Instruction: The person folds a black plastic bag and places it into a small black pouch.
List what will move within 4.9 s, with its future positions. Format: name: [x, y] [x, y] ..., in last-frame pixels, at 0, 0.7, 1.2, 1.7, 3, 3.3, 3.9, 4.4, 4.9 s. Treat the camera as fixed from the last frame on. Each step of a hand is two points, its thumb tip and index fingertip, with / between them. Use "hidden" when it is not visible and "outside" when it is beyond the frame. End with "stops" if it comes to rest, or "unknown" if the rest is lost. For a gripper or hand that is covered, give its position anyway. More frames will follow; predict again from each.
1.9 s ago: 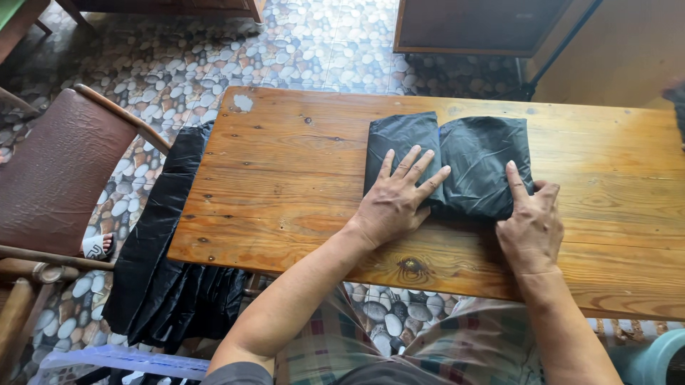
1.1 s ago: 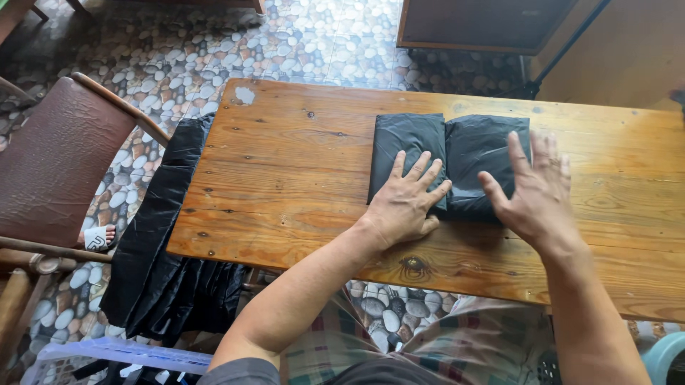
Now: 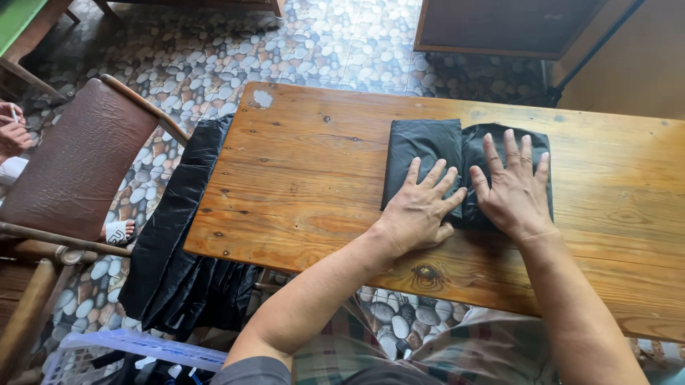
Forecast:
folded black plastic bag: [467, 173] [466, 175] [466, 176] [471, 172] [430, 162] [436, 168] [459, 170] [424, 217] [424, 210]
left hand: [447, 228]/[464, 193] [456, 204]/[457, 178] [455, 205]/[455, 179] [455, 204]/[455, 179] [422, 162]/[385, 146] [422, 167]/[386, 136] [437, 162]/[403, 147] [435, 192]/[422, 173] [431, 200]/[409, 167]
right hand: [471, 168]/[488, 141] [468, 172]/[476, 148] [523, 188]/[560, 179] [539, 203]/[539, 190] [451, 216]/[440, 177] [456, 177]/[482, 163] [457, 166]/[473, 162] [432, 172]/[435, 147] [420, 167]/[419, 159]

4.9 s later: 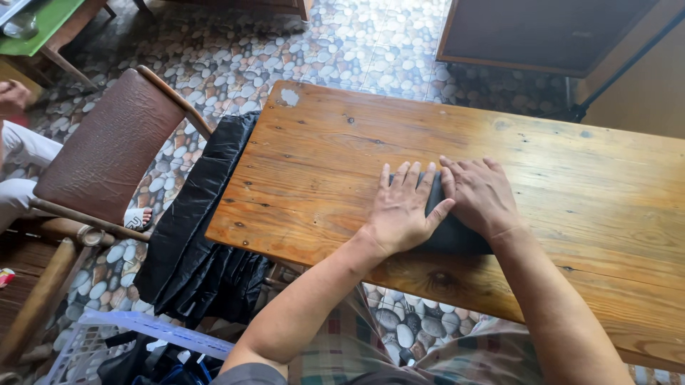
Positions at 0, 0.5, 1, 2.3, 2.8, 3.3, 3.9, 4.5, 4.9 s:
folded black plastic bag: [444, 214] [445, 214] [437, 213] [431, 212] [429, 216] [427, 214] [428, 210] [431, 211] [432, 214]
left hand: [454, 204]/[432, 170] [449, 207]/[430, 170] [418, 181]/[384, 154] [393, 193]/[405, 167] [389, 183]/[400, 169] [387, 169]/[386, 152] [412, 159]/[389, 164] [440, 184]/[413, 151] [437, 188]/[409, 159]
right hand: [443, 171]/[442, 163] [441, 173]/[443, 171] [452, 173]/[451, 164] [434, 184]/[445, 158] [433, 184]/[441, 163] [423, 180]/[444, 168] [416, 161]/[432, 174] [415, 157]/[425, 172] [414, 166]/[426, 175]

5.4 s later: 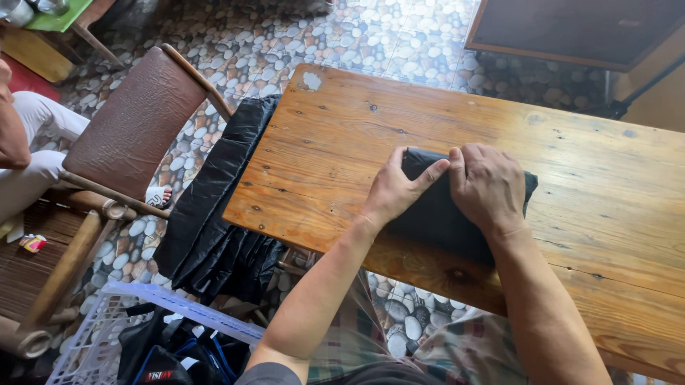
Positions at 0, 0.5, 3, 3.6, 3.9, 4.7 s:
folded black plastic bag: [455, 205] [442, 188] hidden [466, 186] [509, 208] [567, 230]
small black pouch with blue zipper: hidden hidden outside [186, 289] [329, 226] [383, 182]
left hand: [447, 167]/[415, 152] [414, 153]/[399, 157] outside [171, 268]/[175, 266] [363, 189]/[371, 191] [458, 178]/[439, 152]
right hand: [450, 153]/[464, 166] [518, 130]/[501, 161] unknown

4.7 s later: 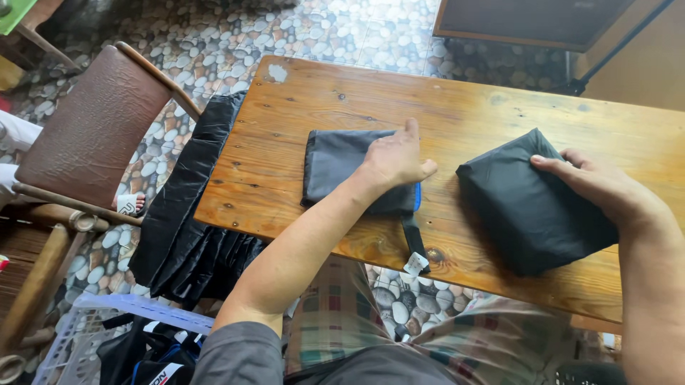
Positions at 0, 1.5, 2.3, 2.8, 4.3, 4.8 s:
folded black plastic bag: [535, 203] [484, 172] [449, 176] [447, 179] [462, 192] [448, 178]
small black pouch with blue zipper: [359, 171] [369, 135] [365, 70] [360, 81] [437, 69] [388, 73]
left hand: [431, 162]/[411, 137] [434, 107]/[425, 108] [432, 107]/[437, 109] [422, 111]/[421, 106] [448, 152]/[424, 138] [413, 128]/[391, 130]
right hand: [533, 159]/[535, 173] [479, 155]/[499, 122] [436, 150]/[447, 114] [431, 149]/[435, 109] [484, 147]/[518, 101] [479, 204]/[503, 139]

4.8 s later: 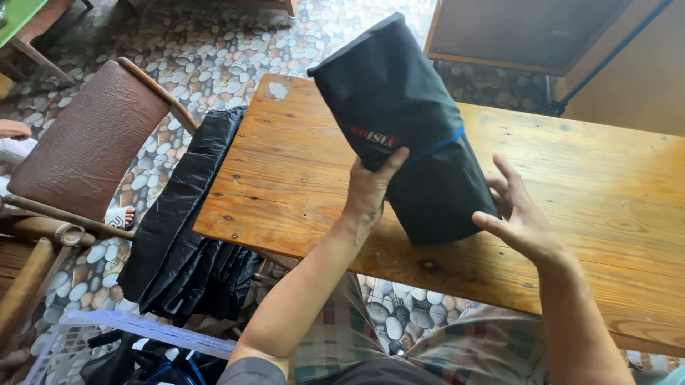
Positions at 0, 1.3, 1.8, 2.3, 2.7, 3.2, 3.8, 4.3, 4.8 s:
folded black plastic bag: [444, 192] [499, 208] [487, 231] [504, 202] [484, 212] [490, 212] [498, 245] [494, 235] [517, 209]
small black pouch with blue zipper: [387, 94] [405, 136] [392, 172] [451, 93] [449, 101] [442, 112] [410, 185] [423, 202] [442, 205]
left hand: [411, 146]/[390, 146] [410, 198]/[382, 130] [440, 225]/[452, 183] [441, 156]/[399, 125] [465, 159]/[432, 148] [443, 170]/[410, 150] [469, 251]/[475, 203] [482, 247]/[497, 199] [515, 217]/[529, 164]
right hand: [473, 217]/[494, 156] [500, 221]/[512, 203] [491, 246]/[497, 234] [508, 207]/[525, 198] [482, 215]/[501, 198] [474, 210]/[501, 198] [468, 244]/[485, 218] [477, 239]/[492, 220] [510, 223]/[514, 206]

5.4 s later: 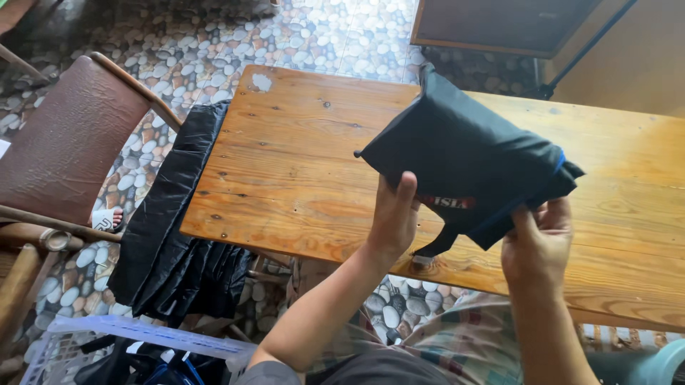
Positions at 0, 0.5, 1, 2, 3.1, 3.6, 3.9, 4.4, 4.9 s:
folded black plastic bag: [530, 203] [547, 200] [597, 202] [527, 184] hidden [511, 179] hidden hidden hidden
small black pouch with blue zipper: [462, 158] [458, 167] [500, 188] [501, 207] [473, 205] stops
left hand: [409, 174]/[407, 143] [443, 181]/[420, 175] [419, 201]/[419, 159] [496, 225]/[489, 171] [461, 183]/[457, 181] [464, 185]/[455, 181] [467, 182]/[453, 182] [466, 179]/[449, 182] [463, 201]/[459, 175]
right hand: [513, 202]/[538, 176] [488, 206]/[505, 194] [545, 207]/[555, 194] [528, 209]/[537, 187] [482, 215]/[486, 177] [480, 209]/[481, 183] [484, 205]/[480, 180] [484, 195]/[479, 193] [485, 188]/[483, 191]

